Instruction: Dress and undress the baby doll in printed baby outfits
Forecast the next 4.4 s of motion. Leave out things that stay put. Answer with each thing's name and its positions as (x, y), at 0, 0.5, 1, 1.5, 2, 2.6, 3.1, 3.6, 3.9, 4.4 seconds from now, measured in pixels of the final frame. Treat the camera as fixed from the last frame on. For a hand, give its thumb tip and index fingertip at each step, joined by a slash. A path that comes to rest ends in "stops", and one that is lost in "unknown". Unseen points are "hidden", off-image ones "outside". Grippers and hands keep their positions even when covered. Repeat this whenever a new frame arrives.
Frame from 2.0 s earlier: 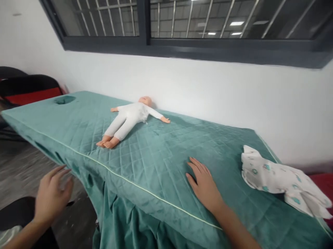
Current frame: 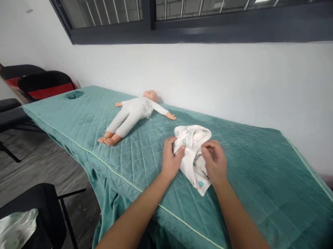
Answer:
printed baby shirt: (193, 144) (191, 142) (190, 144) (189, 142) (190, 144) (182, 149) (189, 151) (194, 153) stops
printed baby pants: (197, 167) (196, 169) (196, 164) (197, 159) (199, 164) (200, 169) (269, 200) outside (310, 225) (329, 229)
left hand: (184, 147)/(178, 138) (184, 148)/(182, 144) (172, 142)/(174, 146) (175, 143)/(175, 139) (191, 153)/(182, 140) (172, 142)/(172, 145) (170, 141)/(170, 144) (173, 142)/(172, 144) (173, 143)/(172, 144) (187, 141)/(181, 132)
right hand: (204, 146)/(204, 148) (192, 148)/(198, 148) (205, 146)/(210, 145) (200, 143)/(202, 139) (193, 151)/(194, 144) (194, 158)/(205, 160) unknown

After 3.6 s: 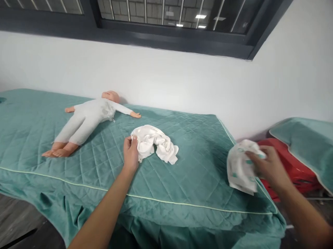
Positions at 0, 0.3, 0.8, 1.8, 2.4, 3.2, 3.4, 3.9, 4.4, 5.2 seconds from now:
printed baby shirt: (155, 140) (155, 141) (155, 140) (174, 141) (166, 162) (169, 142) stops
printed baby pants: (243, 165) (228, 166) (234, 165) stops
left hand: (136, 135)/(136, 138) (136, 136)/(137, 139) (148, 132)/(142, 125) (127, 112)/(130, 108) (155, 146)/(152, 142) (160, 127)/(156, 123) stops
right hand: (245, 152)/(254, 150) (222, 158)/(226, 153) (199, 144)/(201, 134) (225, 120)/(216, 118) (170, 148)/(176, 144) (174, 130)/(182, 125) (174, 128)/(181, 124) (172, 129)/(180, 125) (170, 133)/(177, 128) (166, 129)/(173, 124)

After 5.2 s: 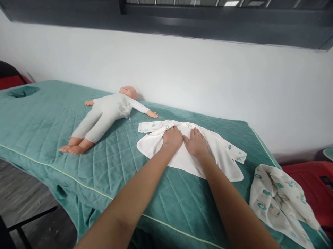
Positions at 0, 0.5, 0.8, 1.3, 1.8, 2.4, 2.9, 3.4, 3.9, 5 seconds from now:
printed baby shirt: (187, 149) (189, 150) (187, 147) (193, 149) (194, 148) (194, 148) (194, 149) (189, 148) (186, 151) (186, 152)
left hand: (180, 130)/(175, 127) (184, 138)/(180, 132) (161, 141)/(167, 135) (158, 131)/(159, 133) (152, 129)/(154, 124) (164, 137)/(167, 131) (167, 138)/(167, 129) (169, 131)/(167, 124) (167, 123)/(166, 123) (167, 123)/(168, 121)
right hand: (185, 135)/(193, 129) (185, 134)/(192, 128) (184, 136)/(186, 128) (170, 123)/(174, 120) (168, 126)/(171, 121) (167, 127)/(168, 121) (169, 129)/(166, 123) (190, 136)/(187, 128) (212, 139)/(207, 133) (217, 138)/(215, 131)

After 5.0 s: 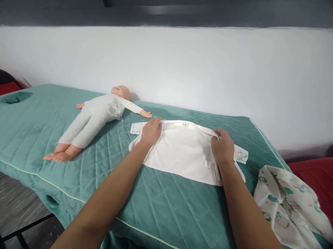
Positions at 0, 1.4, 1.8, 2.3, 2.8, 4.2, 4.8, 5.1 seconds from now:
baby doll: (101, 111) (101, 111) (101, 111) (102, 108) (130, 106) (193, 139) (202, 140) (202, 141)
printed baby shirt: (183, 152) (185, 150) (185, 147) (175, 151) (175, 151) (162, 149) (163, 147) (164, 147)
left hand: (161, 123)/(162, 120) (175, 132)/(172, 124) (155, 140)/(157, 131) (80, 113)/(88, 116) (104, 103)/(115, 110) (158, 125)/(159, 126) (151, 124)/(153, 123) (150, 121)/(151, 122)
right hand: (215, 137)/(213, 129) (188, 138)/(196, 131) (170, 141)/(175, 129) (120, 93)/(131, 94) (131, 84)/(146, 84) (163, 119)/(163, 116) (161, 125)/(170, 125) (162, 126)/(170, 126)

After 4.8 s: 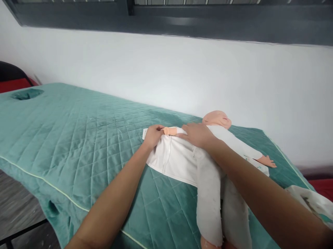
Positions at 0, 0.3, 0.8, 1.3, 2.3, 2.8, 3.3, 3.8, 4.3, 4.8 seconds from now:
baby doll: (219, 152) (219, 153) (218, 153) (218, 152) (214, 151) (212, 150) (204, 150) (204, 155) (206, 154) (200, 151)
printed baby shirt: (176, 156) (176, 156) (177, 157) (177, 157) (176, 157) (178, 158) (221, 171) (193, 144) (204, 153) (190, 141)
left hand: (166, 131)/(167, 130) (164, 128)/(165, 129) (166, 131)/(169, 132) (170, 132)/(171, 135) (171, 136)/(164, 137) (188, 127)/(189, 132) (201, 125)/(201, 126) (226, 156)/(222, 154) (210, 132)/(207, 130) (240, 147)/(243, 148)

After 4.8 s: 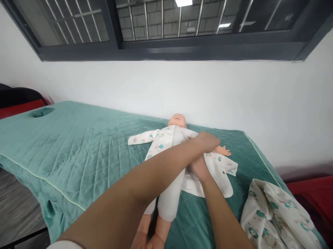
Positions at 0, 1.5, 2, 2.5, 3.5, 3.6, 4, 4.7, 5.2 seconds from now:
baby doll: (171, 151) (168, 150) (168, 151) (168, 152) (168, 157) stops
printed baby shirt: (169, 144) (196, 158) (192, 158) (181, 149) (173, 151) (172, 151) stops
left hand: (210, 147)/(214, 148) (203, 150)/(201, 150) (203, 152)/(201, 152) unknown
right hand: (186, 149)/(183, 143) (234, 138)/(218, 139) (230, 138)/(221, 139) (192, 152)/(191, 135) (179, 162)/(174, 148) (180, 158)/(176, 147) (189, 149)/(188, 142) (182, 180)/(189, 165) (192, 183)/(194, 176)

